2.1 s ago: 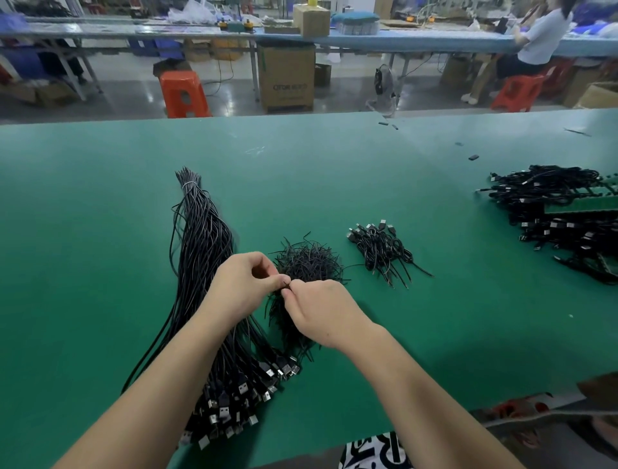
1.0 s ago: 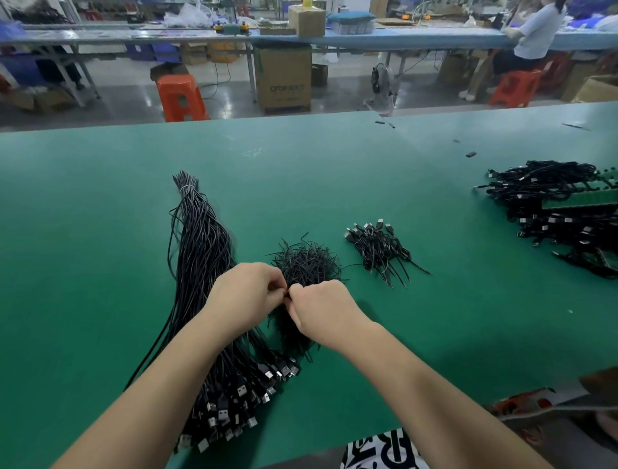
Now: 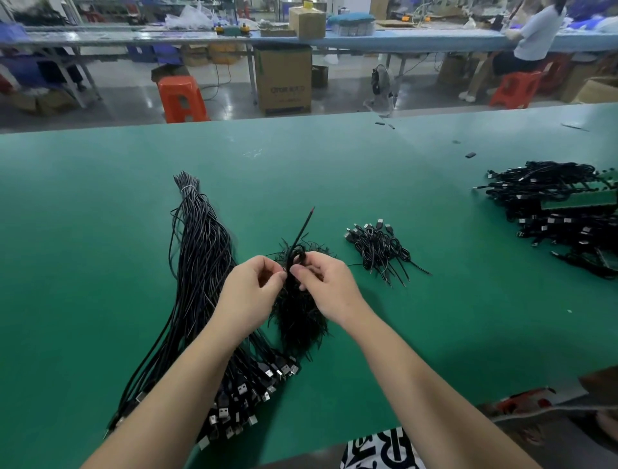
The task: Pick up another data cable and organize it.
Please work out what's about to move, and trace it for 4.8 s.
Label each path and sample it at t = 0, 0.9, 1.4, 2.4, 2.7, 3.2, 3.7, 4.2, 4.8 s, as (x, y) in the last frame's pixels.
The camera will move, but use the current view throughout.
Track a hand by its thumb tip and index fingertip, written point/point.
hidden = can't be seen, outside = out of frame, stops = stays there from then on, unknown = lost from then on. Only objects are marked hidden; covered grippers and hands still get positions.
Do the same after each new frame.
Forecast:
black USB data cable: (293, 263) (299, 282) (287, 272) (298, 280) (291, 274) (291, 270) (287, 272) (292, 272) (364, 230)
left hand: (282, 271)/(283, 278) (283, 277)/(285, 282) (275, 277)/(276, 277) (281, 278)/(281, 279) (274, 264)/(275, 272) (278, 271)/(280, 273) (267, 275)/(276, 270) (286, 274)/(267, 266) (243, 300)/(231, 285)
right hand: (292, 267)/(290, 272) (292, 266)/(286, 271) (288, 266)/(279, 278) (291, 266)/(292, 256) (300, 277)/(283, 258) (290, 269)/(295, 289) (282, 268)/(274, 281) (294, 278)/(279, 280) (363, 230)/(370, 239)

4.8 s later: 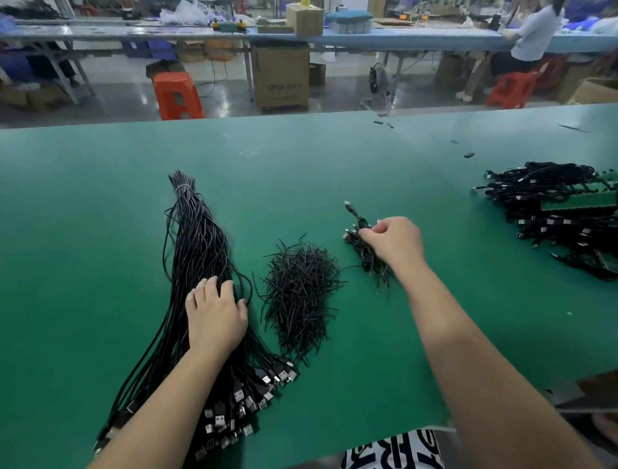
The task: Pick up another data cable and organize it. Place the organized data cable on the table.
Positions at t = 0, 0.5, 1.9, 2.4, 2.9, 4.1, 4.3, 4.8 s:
black USB data cable: (364, 232) (380, 242) hidden hidden hidden hidden hidden hidden
black USB data cable: hidden hidden (242, 329) (260, 266) (300, 254) (309, 232) (294, 240) (264, 255)
left hand: (239, 303)/(227, 288) (234, 308)/(227, 298) (214, 297)/(221, 288) (224, 298)/(224, 286) (259, 312)/(268, 297) (226, 277)/(244, 266) (192, 290)/(230, 263) (272, 239)/(281, 252)
right hand: (362, 231)/(370, 241) (377, 234)/(385, 245) (255, 321)/(234, 317) (260, 271)/(254, 291) (298, 248)/(292, 265) (306, 231)/(292, 241) (290, 243)/(275, 252) (257, 261)/(242, 270)

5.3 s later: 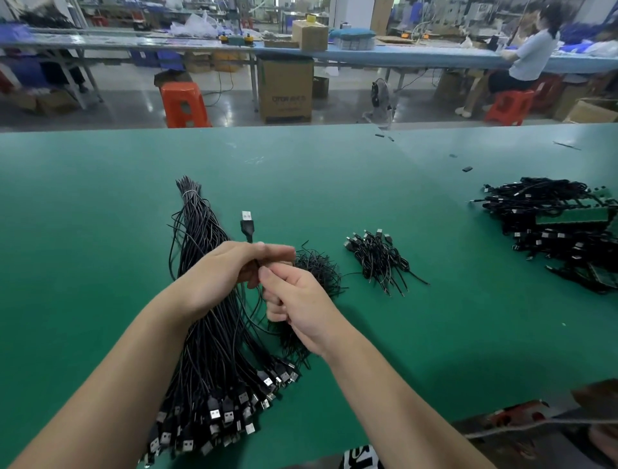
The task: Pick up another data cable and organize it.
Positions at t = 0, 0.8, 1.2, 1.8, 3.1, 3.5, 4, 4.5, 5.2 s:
black USB data cable: (259, 266) (273, 289) (242, 277) (274, 286) (266, 273) (276, 278) (284, 291) (294, 278) (281, 274)
left hand: (261, 245)/(294, 251) (269, 294)/(262, 325) (204, 223)/(240, 222) (251, 273)/(268, 278) (259, 236)/(284, 244) (278, 247)/(302, 260) (302, 270)/(316, 299) (298, 262)/(292, 291) (289, 272)/(274, 282)
right hand: (259, 269)/(252, 288) (272, 279)/(274, 296) (257, 290)/(263, 311) (280, 282)/(285, 298) (271, 297)/(272, 318) (266, 315)/(271, 300) (275, 318)/(295, 310) (293, 292)/(299, 274) (284, 288)/(285, 292)

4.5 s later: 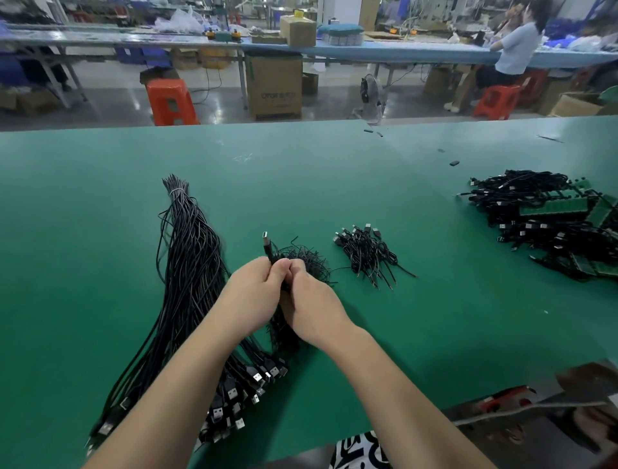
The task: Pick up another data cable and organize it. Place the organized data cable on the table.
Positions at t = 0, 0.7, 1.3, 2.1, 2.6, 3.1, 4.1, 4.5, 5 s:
black USB data cable: (280, 274) (267, 270) (266, 267) (297, 261) (297, 260) (293, 263) (288, 276) (278, 279) (276, 292)
black twist tie: hidden hidden hidden hidden hidden (221, 297) (289, 273) (280, 272) (275, 287)
left hand: (284, 258)/(278, 286) (275, 268)/(261, 278) (273, 261)/(269, 272) (247, 303)/(247, 309) (246, 310)/(241, 318) (216, 292)/(222, 294) (271, 280)/(283, 278) (270, 267)/(278, 270) (273, 286)/(269, 290)
right hand: (280, 288)/(286, 270) (270, 284)/(273, 288) (271, 275)/(267, 291) (298, 269)/(297, 285) (299, 267)/(304, 286) (296, 268)/(294, 289) (287, 275)/(287, 290) (279, 274)/(286, 296) (272, 295)/(283, 305)

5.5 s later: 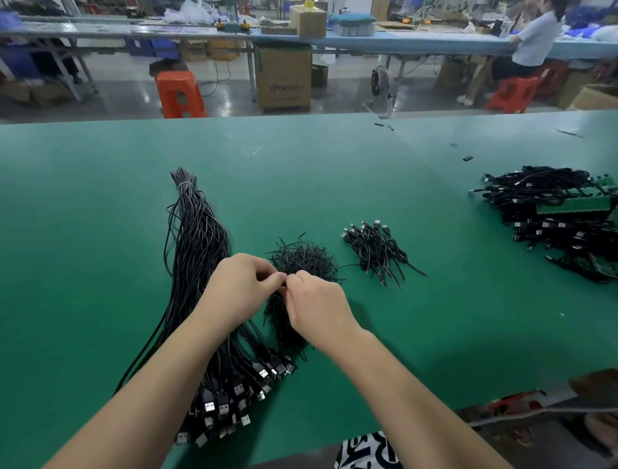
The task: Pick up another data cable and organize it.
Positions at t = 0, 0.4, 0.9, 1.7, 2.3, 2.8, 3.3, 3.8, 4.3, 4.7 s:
black USB data cable: (284, 288) (289, 291) (294, 282) (294, 285) (290, 264) (290, 275) (289, 276) (286, 265) (288, 280) (286, 274)
left hand: (284, 272)/(282, 288) (271, 277)/(278, 282) (279, 272)/(277, 276) (282, 284)/(281, 280) (278, 271)/(276, 276) (277, 264)/(278, 268) (280, 272)/(278, 276) (275, 270)/(273, 278) (272, 270)/(272, 277) (275, 271)/(278, 276)
right hand: (286, 289)/(294, 293) (295, 305)/(293, 297) (288, 272)/(279, 283) (288, 279)/(281, 285) (285, 266)/(290, 278) (292, 270)/(278, 256) (287, 267)/(285, 264) (282, 269)/(282, 273) (290, 281)/(276, 267) (285, 266)/(279, 278)

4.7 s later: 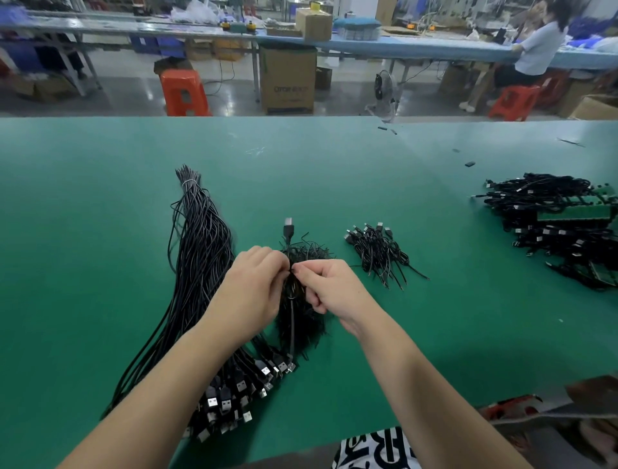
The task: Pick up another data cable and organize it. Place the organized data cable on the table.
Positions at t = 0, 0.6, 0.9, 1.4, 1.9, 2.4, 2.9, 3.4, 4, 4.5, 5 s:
black USB data cable: (292, 273) (293, 269) (296, 269) (295, 278) (302, 275) (301, 272) (379, 235) (402, 237) hidden hidden hidden
black USB data cable: hidden hidden hidden hidden hidden hidden hidden hidden hidden (227, 329) (239, 285)
left hand: (281, 270)/(283, 274) (278, 264)/(277, 274) (287, 274)/(289, 277) (280, 268)/(281, 274) (277, 282)/(287, 281) (297, 281)/(281, 258) (231, 295)/(221, 279) (224, 301)/(222, 290) (224, 297)/(223, 288) (201, 287)/(213, 276) (211, 281)/(218, 275)
right hand: (291, 265)/(284, 276) (289, 280)/(282, 261) (296, 266)/(290, 279) (298, 282)/(284, 264) (300, 265)/(301, 297) (298, 278)/(299, 288) (368, 228)/(379, 238) (395, 230)/(414, 238) (379, 205)/(375, 211) (241, 330)/(222, 321) (239, 288)/(243, 295)

